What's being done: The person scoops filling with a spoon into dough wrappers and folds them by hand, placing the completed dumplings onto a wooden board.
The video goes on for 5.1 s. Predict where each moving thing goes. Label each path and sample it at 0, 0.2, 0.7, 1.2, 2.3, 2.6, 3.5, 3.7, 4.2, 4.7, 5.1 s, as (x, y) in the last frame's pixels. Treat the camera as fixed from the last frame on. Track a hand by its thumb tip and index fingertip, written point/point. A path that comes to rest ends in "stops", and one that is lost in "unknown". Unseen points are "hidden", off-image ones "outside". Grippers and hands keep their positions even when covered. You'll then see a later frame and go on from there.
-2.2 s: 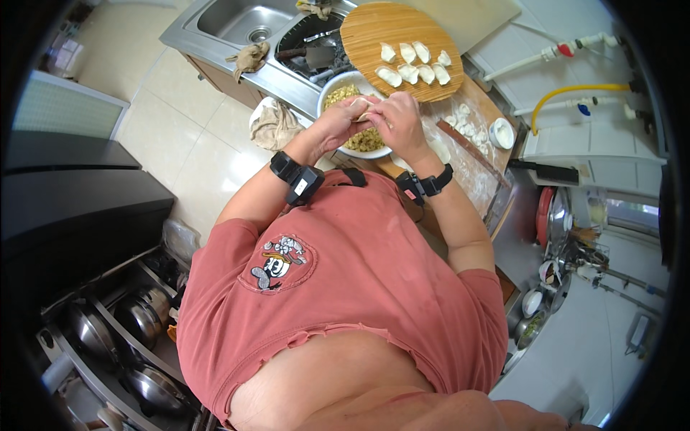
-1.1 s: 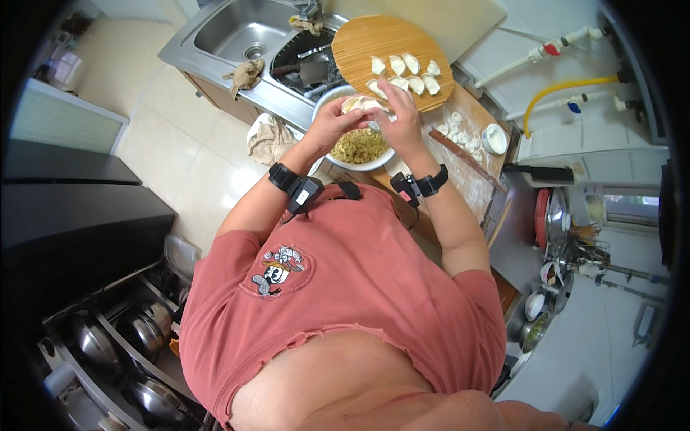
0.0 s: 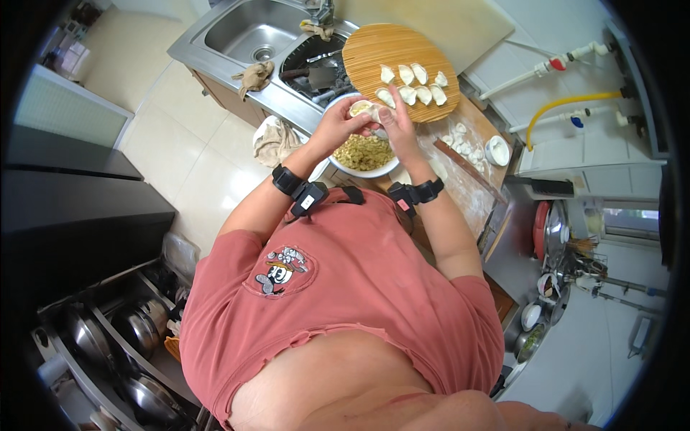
white dumpling: (367, 110) (370, 106) (364, 116) (363, 111) (361, 111) (362, 117) (363, 108) (364, 106) (366, 116) (383, 133) (455, 101)
left hand: (369, 114)/(372, 102) (367, 114)/(369, 101) (357, 111)/(361, 111) (372, 122)/(366, 102) (340, 94)/(356, 92) (324, 85)/(373, 103) (324, 86)/(369, 96) (327, 84)/(374, 95) (342, 90)/(382, 102) (358, 102)/(379, 119) (351, 103)/(373, 118)
right hand: (386, 107)/(381, 94) (379, 113)/(370, 104) (371, 118)/(366, 109) (374, 117)/(367, 112) (368, 117)/(372, 102) (366, 118)/(369, 109) (369, 119)/(385, 116) (386, 107)/(399, 89) (371, 107)/(367, 101) (376, 142)/(376, 118) (449, 99)/(452, 95)

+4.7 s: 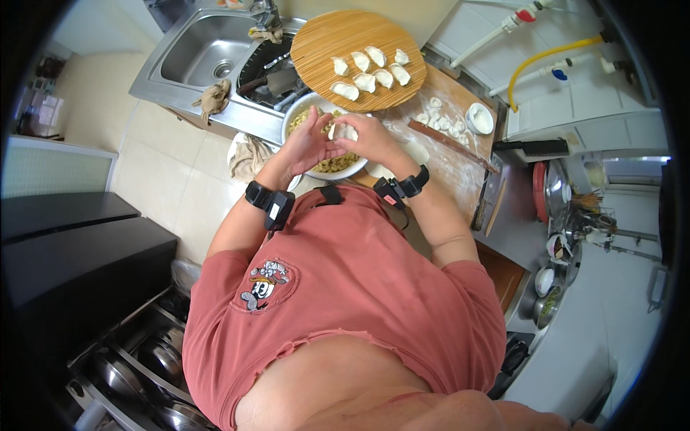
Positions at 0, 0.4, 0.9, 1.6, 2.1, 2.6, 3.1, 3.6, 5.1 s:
white dumpling: (344, 133) (421, 78) (413, 74) stops
white dumpling: hidden hidden hidden (412, 151) (347, 123) (325, 123) (276, 125) (281, 134) (314, 126)
metal spoon: (363, 137) (363, 137) (363, 137) (363, 137) (363, 137) (363, 137) (347, 118) (356, 137) (341, 117)
left hand: (312, 105)/(340, 116) (305, 108)/(332, 118) (298, 121)/(322, 126) (302, 128)/(312, 131) (340, 116)/(350, 111) (310, 115)/(322, 109) (274, 121)/(274, 112) (269, 126)/(279, 122) (298, 118)/(314, 113)
right hand: (340, 142)/(335, 117) (415, 77)/(418, 72) (427, 80)/(434, 76) (420, 145)/(424, 143) (354, 114)/(358, 100) (350, 124)/(357, 104) (371, 131)/(372, 129) (367, 139)/(369, 142) (366, 142)/(357, 124)

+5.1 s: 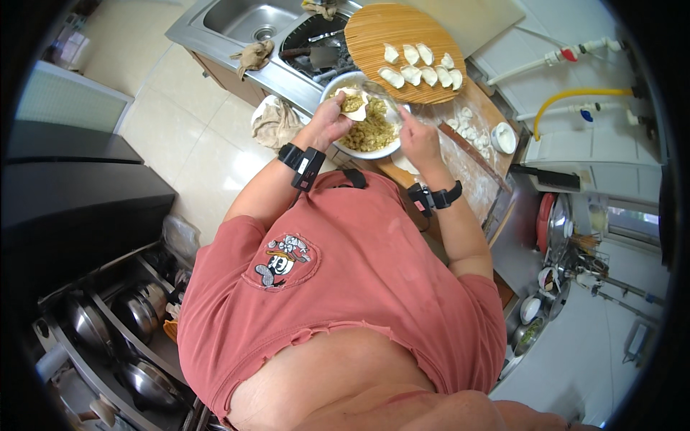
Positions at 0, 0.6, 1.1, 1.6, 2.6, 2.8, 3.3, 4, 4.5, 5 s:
white dumpling: (353, 103) (361, 110) (360, 110) (361, 108) (371, 112) (369, 110) (371, 98) (373, 98) (371, 99) (369, 89)
left hand: (339, 92)/(355, 91) (352, 93)/(369, 95) (355, 95)/(368, 97) (359, 93)/(372, 97) (372, 124)/(381, 94) (374, 123)/(381, 98) (368, 102)/(373, 89) (373, 104)/(382, 97) (376, 108)/(384, 103) (371, 98)/(366, 81)
right hand: (403, 128)/(399, 109) (376, 106)/(377, 103) (366, 110)/(370, 105) (368, 122)/(367, 114) (370, 111)/(371, 103) (372, 107)/(375, 105) (369, 112)/(395, 71) (373, 99)/(379, 80) (380, 99)/(381, 85) (383, 96)/(373, 90)

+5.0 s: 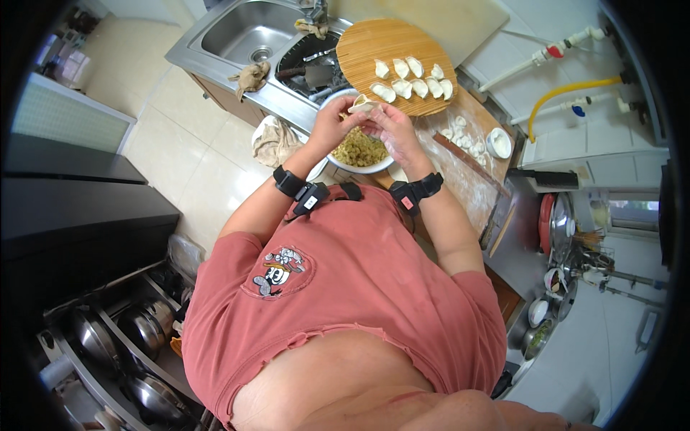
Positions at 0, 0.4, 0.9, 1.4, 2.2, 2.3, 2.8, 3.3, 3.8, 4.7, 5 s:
white dumpling: (362, 106) (365, 110) (360, 113) (356, 109) (360, 104) (360, 104) (360, 104) (372, 123) (455, 66) (365, 67) (365, 67)
left hand: (364, 114)/(359, 98) (362, 109)/(365, 103) (355, 104)/(358, 102) (317, 79)/(367, 97) (324, 81)/(370, 93) (324, 81)/(370, 93) (326, 83)/(371, 88) (349, 87)/(376, 102) (334, 90)/(365, 104) (287, 111)/(306, 115) (305, 109)/(320, 112)
right hand: (376, 111)/(366, 106) (368, 114)/(361, 113) (358, 116)/(355, 116) (367, 107)/(370, 95) (376, 106)/(391, 77) (375, 108)/(388, 80) (371, 98)/(373, 82) (374, 134)/(370, 107) (455, 62)/(448, 58) (406, 65)/(408, 63) (445, 150)/(446, 151)

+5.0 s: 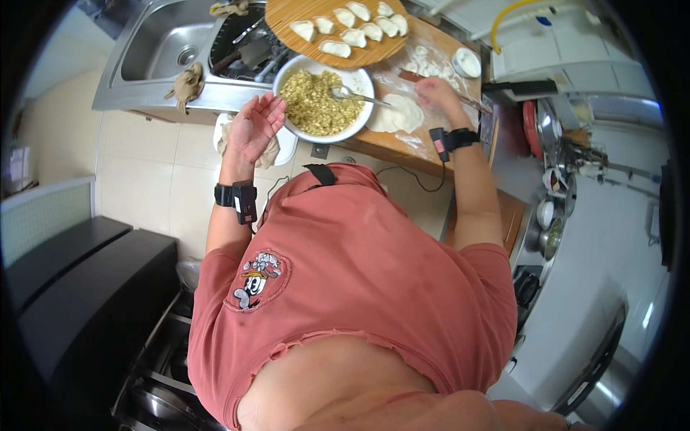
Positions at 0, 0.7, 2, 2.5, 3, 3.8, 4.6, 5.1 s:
white dumpling: hidden (402, 108) (263, 102) (275, 104) (303, 98) (311, 89) (326, 84) (333, 87)
metal spoon: (355, 96) (355, 96) (343, 73) (344, 94) (351, 81) (335, 89) hidden hidden
left hand: (256, 99)/(273, 97) (287, 108)/(302, 105) (252, 99)/(257, 93) (264, 100)/(268, 94) (287, 88)/(299, 84) (308, 85)/(309, 79) (310, 75)/(324, 70) (316, 75)/(330, 71)
right hand: (415, 88)/(416, 88) (411, 107)/(415, 104) (367, 88)/(366, 86) (358, 94)/(357, 95) (376, 80)/(368, 87) (378, 97)/(359, 85) (354, 90)/(359, 80) (360, 91)/(360, 80)

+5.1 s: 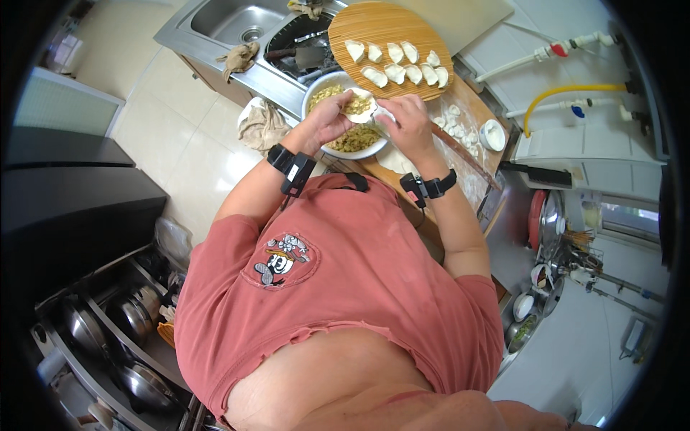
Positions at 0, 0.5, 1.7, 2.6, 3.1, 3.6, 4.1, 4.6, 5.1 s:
white dumpling: (359, 106) (362, 109) (367, 108) (371, 96) (374, 95) (366, 93) (367, 101) (367, 95) (360, 108)
left hand: (349, 91)/(363, 93) (366, 100)/(376, 102) (369, 115)/(374, 100) (372, 101)/(372, 88) (370, 99)/(369, 87) (374, 100)/(365, 80) (366, 92)/(369, 92) (322, 64)/(360, 73) (329, 70)/(377, 89)
right hand: (380, 116)/(383, 106) (371, 117)/(371, 111) (373, 106)/(376, 103) (371, 93)/(373, 80) (379, 94)/(384, 74) (374, 100)/(364, 96) (364, 103)/(356, 102) (370, 97)/(364, 98) (367, 110)/(359, 99)

